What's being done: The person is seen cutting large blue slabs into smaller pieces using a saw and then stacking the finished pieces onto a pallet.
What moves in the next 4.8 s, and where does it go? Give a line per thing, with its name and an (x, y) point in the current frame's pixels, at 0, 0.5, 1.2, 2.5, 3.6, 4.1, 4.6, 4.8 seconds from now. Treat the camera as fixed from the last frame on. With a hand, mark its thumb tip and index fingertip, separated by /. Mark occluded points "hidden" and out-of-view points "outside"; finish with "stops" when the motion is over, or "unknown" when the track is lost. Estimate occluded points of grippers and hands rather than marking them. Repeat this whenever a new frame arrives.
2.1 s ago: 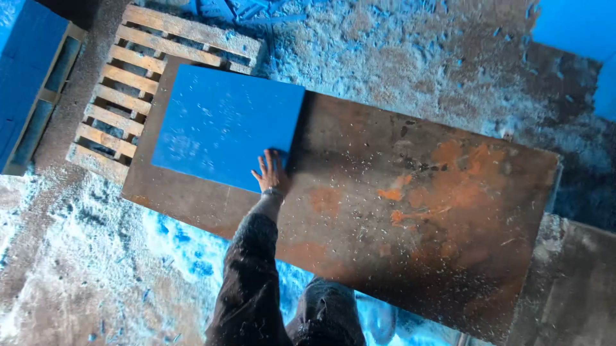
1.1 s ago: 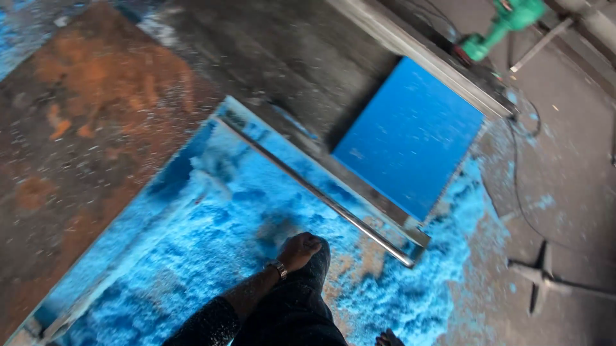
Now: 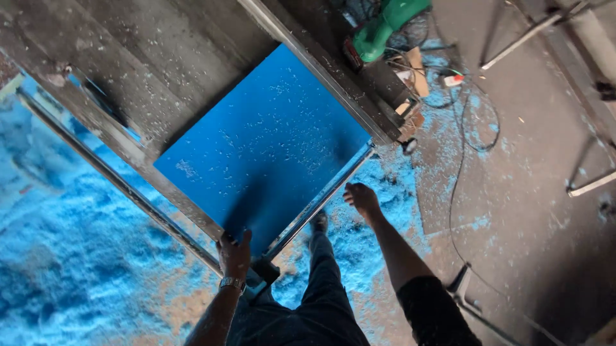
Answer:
blue plastic slab: (265, 154) (259, 143) (272, 143) (254, 140) (249, 126) (246, 122) (238, 112) (237, 112)
left hand: (251, 231)/(230, 230) (244, 230)/(229, 231) (242, 227)/(225, 227) (304, 193)/(266, 161) (295, 183)/(256, 152) (295, 178)/(252, 147) (289, 170)/(245, 138) (287, 169)/(243, 137)
right hand: (347, 184)/(345, 189) (348, 145)/(345, 158) (354, 144)/(352, 155) (319, 175)/(299, 137) (310, 163)/(289, 128) (308, 160)/(286, 124) (302, 152)/(281, 115) (301, 150)/(279, 113)

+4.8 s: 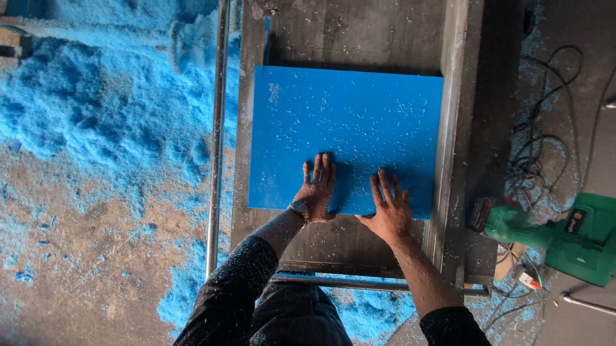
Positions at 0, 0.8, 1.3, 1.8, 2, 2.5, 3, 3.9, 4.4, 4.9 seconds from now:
blue plastic slab: (346, 141) (339, 128) (344, 117) (341, 104) (340, 96) (342, 82) (348, 66) (352, 38) (349, 24) outside
left hand: (334, 218)/(330, 164) (336, 202)/(332, 149) (340, 192)/(340, 142) (341, 179)/(342, 127) (341, 173)/(341, 120) (343, 157)/(342, 105) (344, 145)/(343, 89) (347, 118)/(345, 61) (345, 104)/(343, 45) (348, 70)/(348, 7)
right hand: (359, 216)/(374, 177) (359, 202)/(376, 161) (359, 192)/(374, 150) (360, 179)/(375, 136) (359, 172)/(376, 129) (360, 156)/(377, 112) (360, 145)/(385, 111) (363, 174)/(389, 153) (359, 173)/(385, 152) (361, 169)/(387, 149)

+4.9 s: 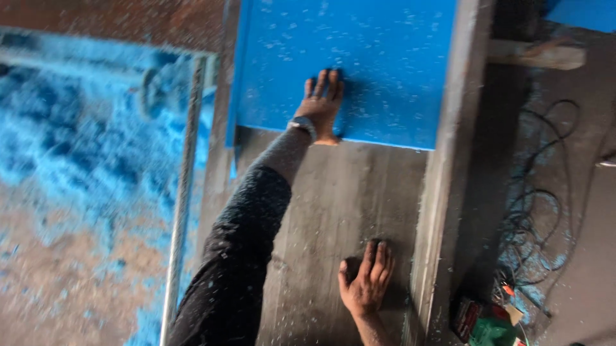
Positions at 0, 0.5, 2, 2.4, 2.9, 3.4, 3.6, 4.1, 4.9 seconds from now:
blue plastic slab: (342, 62) outside stops
thin blue offcut strip: (237, 72) (237, 72) (237, 72) (237, 72) (237, 72) (224, 50) outside outside hidden
left hand: (338, 143)/(340, 81) (386, 118)/(376, 102) outside outside outside outside outside outside outside
right hand: (343, 262)/(373, 243) (346, 261)/(376, 240) outside (146, 287)/(157, 301) (176, 16)/(196, 13) outside outside outside (131, 3)/(128, 12)

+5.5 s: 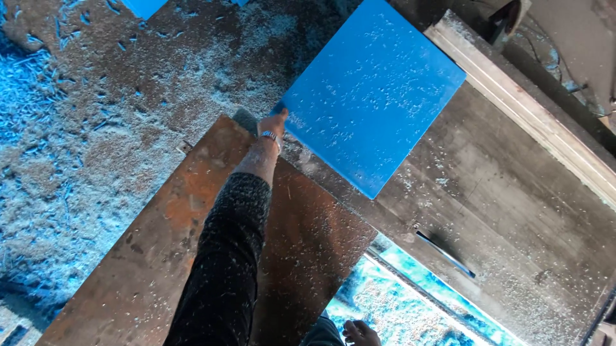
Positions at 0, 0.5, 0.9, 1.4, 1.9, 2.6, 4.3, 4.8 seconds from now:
blue plastic slab: (372, 94) (332, 167) (258, 285) outside outside outside outside outside
left hand: (286, 108)/(281, 126) (260, 238)/(259, 242) outside outside outside outside outside outside
right hand: (348, 321)/(345, 326) (388, 275)/(368, 279) (307, 314)/(297, 311) outside outside outside unknown

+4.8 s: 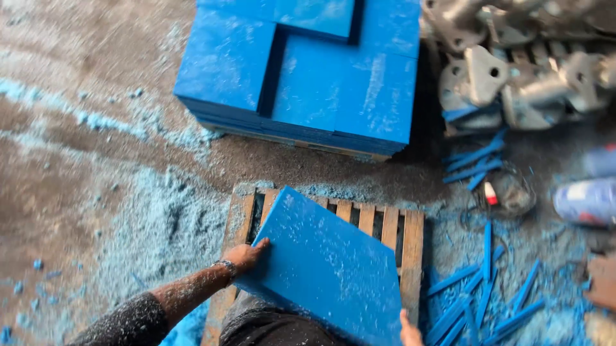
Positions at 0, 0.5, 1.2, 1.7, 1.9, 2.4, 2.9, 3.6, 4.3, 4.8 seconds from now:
blue plastic slab: (325, 267) (337, 156) (300, 76) (290, 80) (291, 78) (294, 81) (292, 66) (289, 64) (299, 74) (299, 74)
left hand: (265, 245)/(251, 265) (274, 215)/(276, 199) (301, 143)/(309, 158) (305, 131)/(305, 145) (297, 133)/(291, 152) (291, 126)/(288, 139) (293, 115)/(292, 129) (291, 113)/(288, 127) (337, 121)/(342, 107) (406, 247)/(387, 245)

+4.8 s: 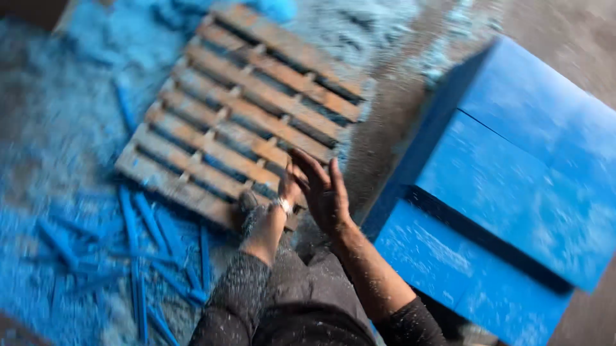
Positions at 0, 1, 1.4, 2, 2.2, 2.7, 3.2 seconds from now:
left hand: (294, 170)/(298, 159) outside outside outside outside outside outside
right hand: (332, 163)/(295, 156) outside outside outside outside outside outside

